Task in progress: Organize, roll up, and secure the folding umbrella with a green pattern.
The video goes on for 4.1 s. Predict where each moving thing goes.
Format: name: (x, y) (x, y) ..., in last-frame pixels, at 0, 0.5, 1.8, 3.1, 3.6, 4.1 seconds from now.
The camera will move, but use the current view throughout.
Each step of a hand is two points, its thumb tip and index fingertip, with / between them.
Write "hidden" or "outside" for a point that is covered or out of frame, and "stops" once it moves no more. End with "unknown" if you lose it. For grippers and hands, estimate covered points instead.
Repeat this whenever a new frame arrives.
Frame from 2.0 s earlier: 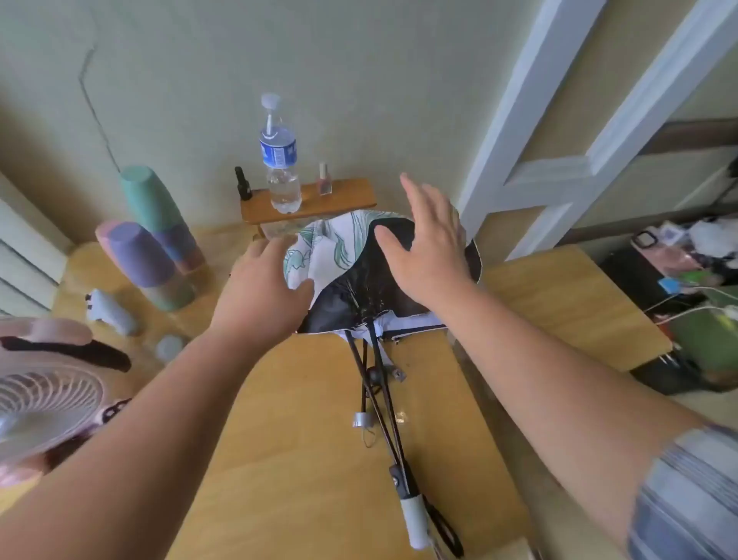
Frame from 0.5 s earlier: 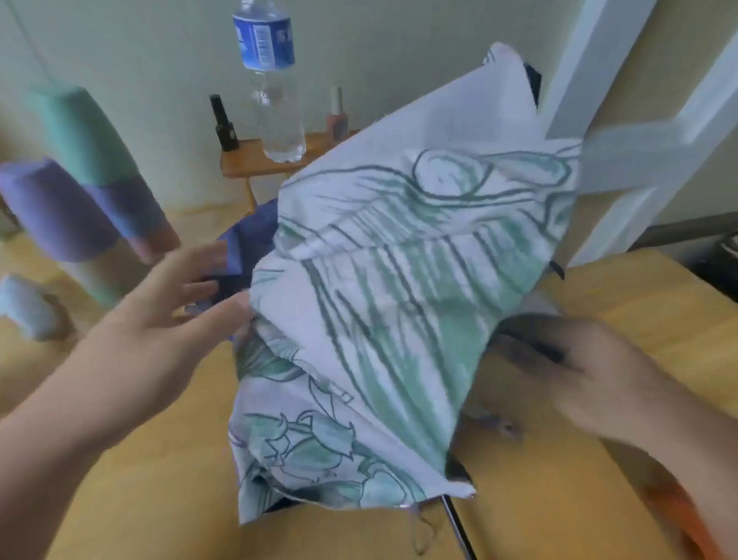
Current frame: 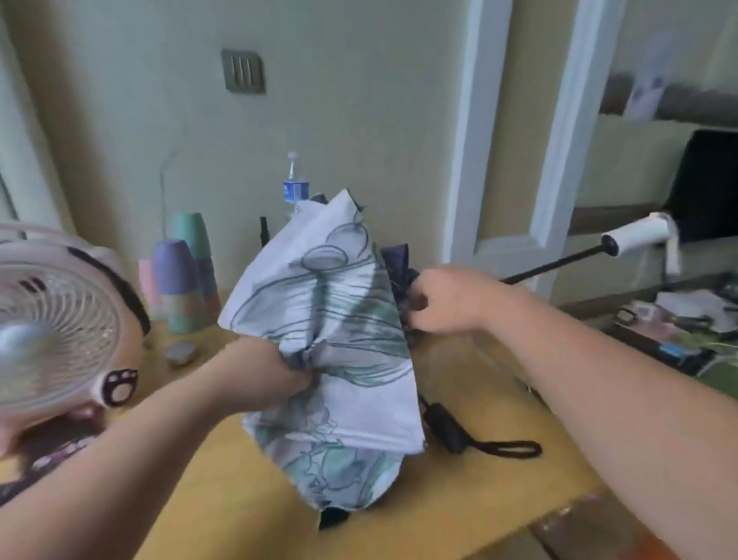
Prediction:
white folding umbrella with green floral pattern: (332, 352) (346, 374) (269, 301) (302, 381) (298, 352) (256, 373)
left hand: (322, 377)/(312, 363) (285, 357)/(216, 401) (259, 106)/(296, 174) unknown
right hand: (395, 314)/(430, 318) (376, 244)/(392, 247) outside (321, 254)/(339, 256) (361, 328)/(362, 334) (265, 236)/(288, 235)

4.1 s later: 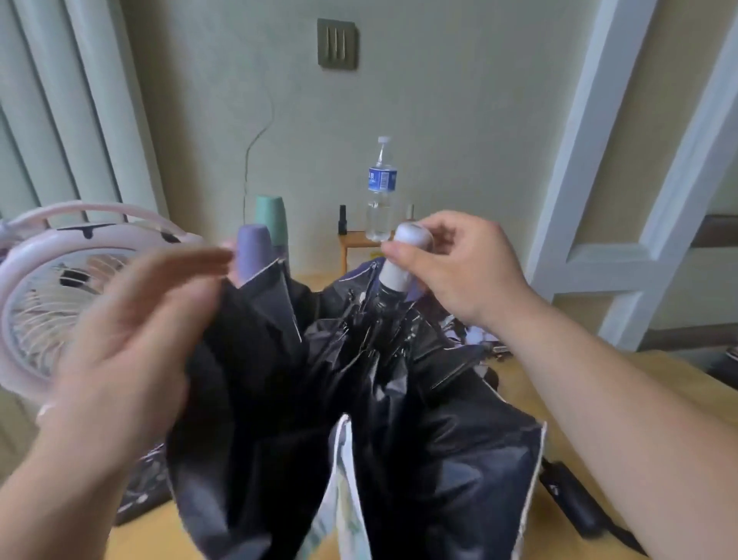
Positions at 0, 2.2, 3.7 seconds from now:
white folding umbrella with green floral pattern: (357, 410) (333, 389) (401, 263)
left hand: (161, 335)/(169, 316) (262, 363)/(269, 351) (315, 337)/(328, 359)
right hand: (381, 244)/(403, 244) (409, 340)/(407, 352) (489, 272)/(483, 270)

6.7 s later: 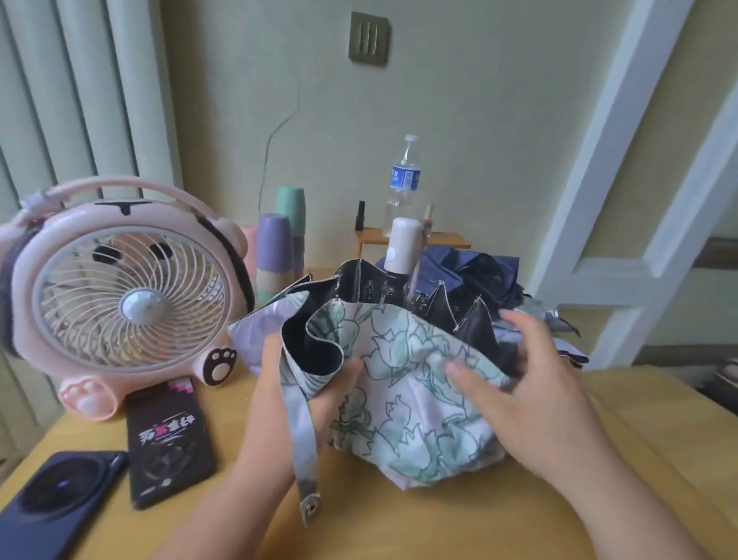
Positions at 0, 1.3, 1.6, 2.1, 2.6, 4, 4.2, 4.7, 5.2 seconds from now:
white folding umbrella with green floral pattern: (392, 369) (385, 348) (407, 346) (426, 340) (427, 335) (406, 236) (433, 132) (404, 374) (384, 397)
left hand: (362, 352)/(320, 322) (299, 324)/(290, 323) (265, 314)/(315, 315) (314, 287)/(345, 312) (380, 241)/(371, 269) (375, 201)/(375, 192) (382, 176)/(395, 194) (390, 403)/(388, 376) (398, 384)/(396, 348)
right hand: (441, 370)/(489, 306) (445, 283)/(462, 295) (480, 287)/(495, 304) (414, 283)/(379, 254) (416, 302)/(422, 290) (431, 241)/(462, 207) (500, 171)/(498, 165) (445, 416)/(431, 371) (395, 352)/(380, 332)

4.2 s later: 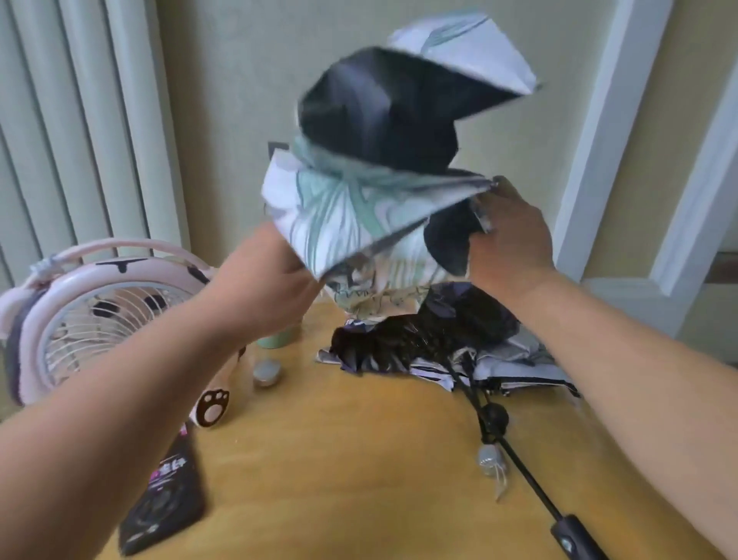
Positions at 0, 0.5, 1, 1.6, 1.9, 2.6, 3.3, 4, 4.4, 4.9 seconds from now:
white folding umbrella with green floral pattern: (386, 191) (377, 415) (365, 437) (363, 433) (361, 436) (358, 432) (364, 442) stops
left hand: (333, 237)/(349, 251) (345, 450)/(352, 421) (377, 424)/(379, 386) (291, 458)/(277, 465) (320, 523)/(304, 502) (311, 499)/(289, 483) (311, 508)/(287, 477) (322, 532)/(304, 491) (322, 529)/(312, 473) (314, 559)/(317, 516)
right hand: (456, 218)/(459, 211) (426, 456)/(414, 408) (373, 391)/(361, 371) (387, 424)/(387, 394) (364, 436)/(370, 403) (378, 388)/(377, 377) outside/(424, 527) outside/(435, 545) outside/(445, 559) outside

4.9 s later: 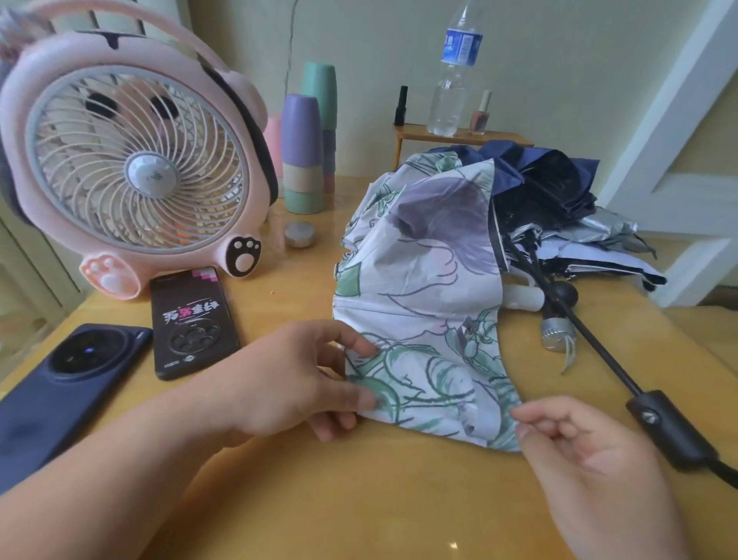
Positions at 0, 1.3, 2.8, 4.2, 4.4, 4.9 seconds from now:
left hand: (366, 399)/(367, 362) (392, 389)/(406, 335) (341, 354)/(392, 309) (376, 319)/(391, 308) (394, 338)/(395, 306) (358, 315)/(367, 312)
right hand: (512, 433)/(504, 432) (503, 328)/(506, 335) (522, 286)/(517, 278) (481, 381)/(462, 381) (512, 372)/(480, 366) (536, 362)/(504, 367)

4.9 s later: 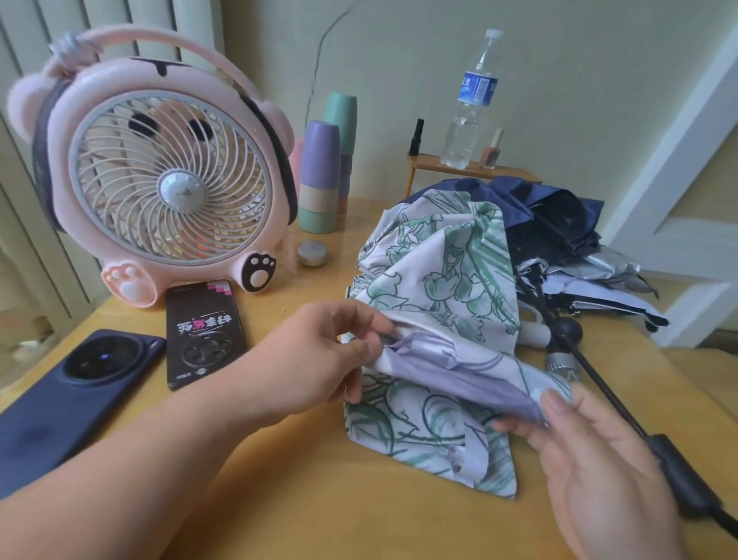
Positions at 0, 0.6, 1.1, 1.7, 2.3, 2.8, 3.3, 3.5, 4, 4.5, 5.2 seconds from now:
white folding umbrella with green floral pattern: (438, 335) (448, 337) (454, 339) (448, 342) (450, 336) (449, 335) (454, 336) (445, 336) (442, 334) (449, 335) (451, 338)
left hand: (371, 340)/(380, 338) (386, 361)/(380, 377) (405, 359)/(380, 356) (382, 365)/(391, 359) (463, 445)/(439, 407) (440, 391)/(409, 373) (393, 341)/(362, 318) (365, 320)/(353, 304) (395, 348)/(386, 298) (387, 368)/(404, 329) (411, 396)/(407, 390)
right hand: (549, 401)/(513, 402) (523, 409)/(486, 385) (483, 453)/(459, 403) (545, 450)/(510, 451) (527, 466)/(486, 407) (563, 449)/(523, 402) (557, 470)/(513, 420) (570, 445)/(533, 404) (574, 435)/(531, 394) (568, 424)/(536, 406) (560, 470)/(512, 417)

